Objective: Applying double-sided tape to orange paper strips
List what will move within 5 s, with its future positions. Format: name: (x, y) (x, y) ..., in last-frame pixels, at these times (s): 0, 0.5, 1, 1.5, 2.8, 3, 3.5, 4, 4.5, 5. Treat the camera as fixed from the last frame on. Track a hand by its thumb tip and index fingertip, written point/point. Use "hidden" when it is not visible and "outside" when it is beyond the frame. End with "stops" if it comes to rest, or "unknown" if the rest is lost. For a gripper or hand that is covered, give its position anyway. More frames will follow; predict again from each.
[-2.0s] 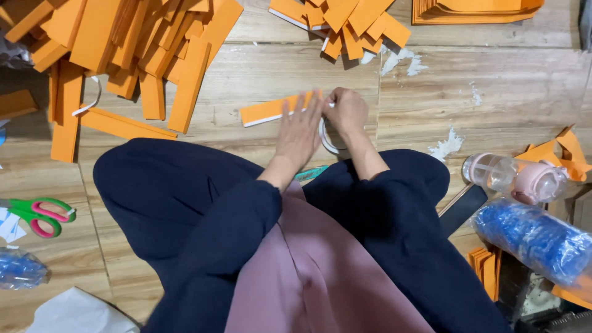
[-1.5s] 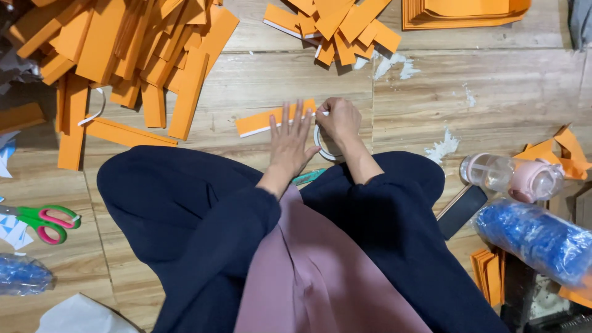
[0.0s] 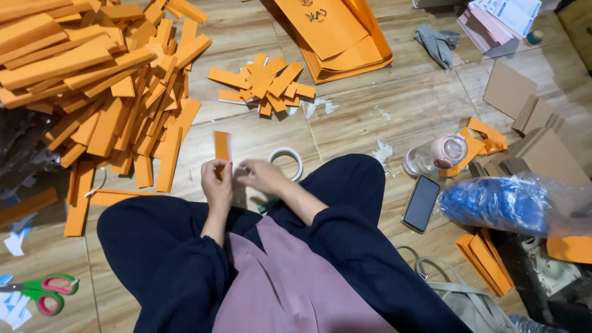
orange paper strip: (223, 154) (229, 168) (216, 173) (214, 175) (218, 186) (218, 186) (240, 120) (284, 77) stops
left hand: (230, 163)/(225, 164) (245, 159)/(243, 168) (201, 144)/(205, 145) (190, 149)/(197, 148) (180, 157)/(189, 155) (178, 157)/(186, 156) (171, 161)/(183, 158) (338, 215)/(341, 208) (349, 207)/(341, 199) (352, 205)/(338, 208)
right hand: (238, 180)/(239, 166) (240, 180)/(250, 190) (242, 182)/(243, 192) (241, 184)/(244, 195) (241, 192)/(245, 200) (241, 192)/(245, 202) (256, 141)/(255, 155) (315, 128)/(312, 127) stops

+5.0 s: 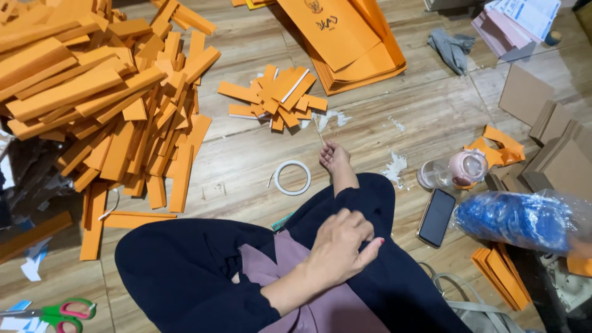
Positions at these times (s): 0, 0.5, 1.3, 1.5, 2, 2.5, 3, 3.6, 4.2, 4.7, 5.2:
left hand: (382, 241)/(366, 242) (380, 240)/(367, 243) (385, 241)/(371, 232) (382, 242)/(365, 244) (381, 246)/(368, 243) (386, 245)/(374, 230) (389, 254)/(383, 247) (385, 237)/(373, 211) (394, 236)/(373, 223) (355, 227)/(343, 227) (187, 195)/(179, 194)
right hand: (329, 142)/(326, 142) (329, 142)/(327, 141) (330, 143)/(327, 142) (329, 143)/(325, 142) (331, 142)/(328, 141) (329, 145)/(326, 143) (329, 145)/(325, 143) (332, 144)/(328, 143) (333, 144)/(327, 144) (314, 142)/(316, 143) (289, 172)/(291, 165)

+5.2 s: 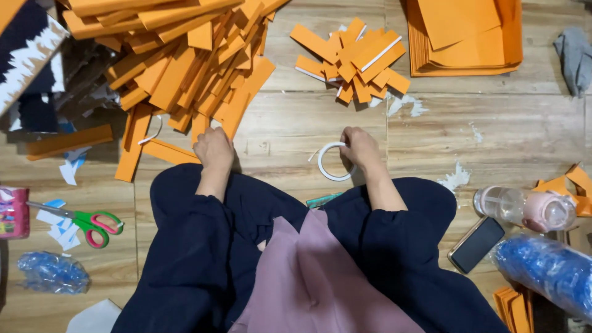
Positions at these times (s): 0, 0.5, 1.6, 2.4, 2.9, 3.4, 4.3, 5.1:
white double-sided tape roll: (337, 161) (346, 160) (299, 173) (299, 175) (299, 174) (344, 142) (363, 138) (363, 143)
orange paper strip: (231, 118) (302, 136) (305, 135) stops
left hand: (228, 142)/(221, 139) (284, 153)/(278, 146) (279, 155)/(280, 154) (276, 157)/(280, 155) (279, 156)/(282, 156) (275, 147)/(280, 148) (271, 148)/(278, 147) (270, 150)/(278, 148)
right hand: (340, 148)/(345, 142) (344, 149)/(340, 140) (286, 158)/(287, 157) (284, 158)/(288, 157) (283, 156)/(288, 157) (323, 136)/(327, 134) (342, 128)/(344, 126) (341, 127)/(342, 126)

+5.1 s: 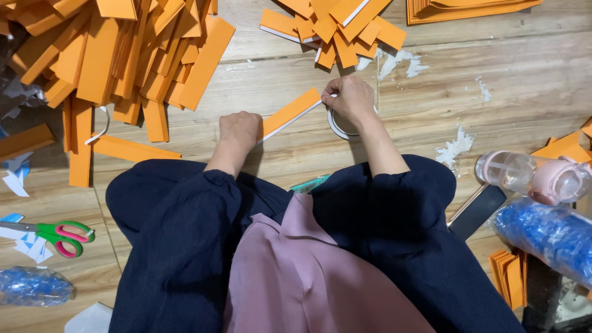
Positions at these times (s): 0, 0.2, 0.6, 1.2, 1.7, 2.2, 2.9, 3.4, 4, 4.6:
white double-sided tape roll: (350, 119) (349, 119) (350, 119) (336, 141) (347, 152) (338, 172) (328, 164) (319, 163) (321, 155) (319, 153)
orange paper strip: (285, 116) (285, 116) (284, 115) (267, 123) (269, 119) (271, 114) (315, 16) outside stops
orange paper strip: (207, 64) (207, 64) (207, 64) (207, 64) (207, 64) (207, 64) (207, 64) (203, 61) (266, 110) (235, 95)
left hand: (245, 131)/(256, 127) (245, 131)/(255, 127) (246, 129)/(255, 127) (322, 156)/(310, 117) (318, 160)/(304, 116) (296, 161)/(263, 130) (299, 87)/(288, 90) (201, 89)/(193, 71) (245, 120)/(245, 111) (214, 121)/(209, 112)
right hand: (324, 100)/(326, 98) (325, 98)/(326, 97) (325, 99)/(327, 97) (313, 116)/(317, 117) (322, 113)/(336, 90) (318, 148)/(311, 120) (292, 137)/(300, 127) (286, 136)/(295, 123) (301, 126)/(307, 110) (301, 132)/(301, 116)

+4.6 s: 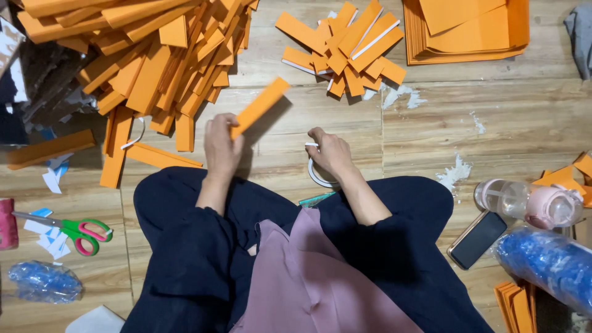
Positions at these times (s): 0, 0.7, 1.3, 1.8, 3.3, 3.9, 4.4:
white double-sided tape roll: (327, 167) (328, 163) (310, 167) (311, 170) (348, 177) (305, 190) (297, 175)
orange paper strip: (256, 110) (261, 121) (300, 132) (302, 135) (317, 155) (291, 150) (302, 138)
orange paper strip: hidden (182, 85) (217, 107) stops
left hand: (236, 131)/(233, 122) (193, 112)/(146, 106) (287, 152)/(281, 150) (291, 155)/(287, 149) (319, 168)/(314, 168) (294, 161)/(291, 163) (286, 156)/(285, 134)
right hand: (311, 147)/(311, 134) (313, 142)/(315, 131) (300, 139)/(302, 130) (293, 144)/(296, 147) (343, 140)/(347, 146) (293, 159)/(298, 158) (292, 146)/(295, 149)

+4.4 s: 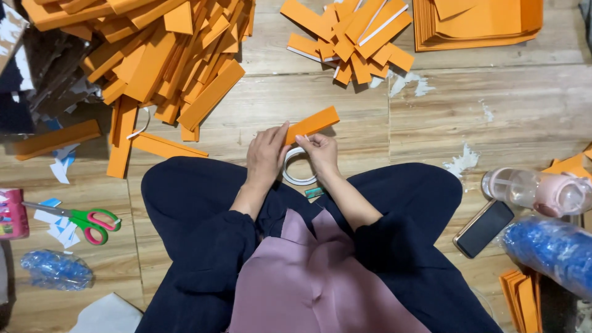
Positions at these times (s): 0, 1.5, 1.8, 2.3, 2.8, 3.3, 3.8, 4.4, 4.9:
white double-sided tape roll: (301, 166) (304, 164) (301, 166) (300, 163) (305, 161) (300, 163) (300, 173) (311, 180) (318, 166)
orange paper strip: (305, 128) (304, 126) (297, 125) (301, 124) (307, 121) (298, 127) (285, 137) (292, 141) (291, 149)
orange paper strip: hidden hidden hidden (207, 82) (207, 82) (211, 87) (231, 104) stops
left hand: (289, 146)/(288, 124) (293, 143)/(291, 129) (284, 135)/(284, 134) (285, 132)/(282, 128) (297, 137)/(295, 132) (229, 109)/(211, 92) (284, 143)/(289, 141) (291, 150)/(298, 147) (299, 163)/(296, 164)
right hand: (295, 136)/(298, 139) (299, 134)/(302, 137) (296, 135)/(300, 137) (300, 132)/(303, 135) (306, 131)/(308, 135) (303, 132)/(303, 135) (295, 142)/(293, 141) (297, 146)/(299, 141) (315, 129)/(318, 133)

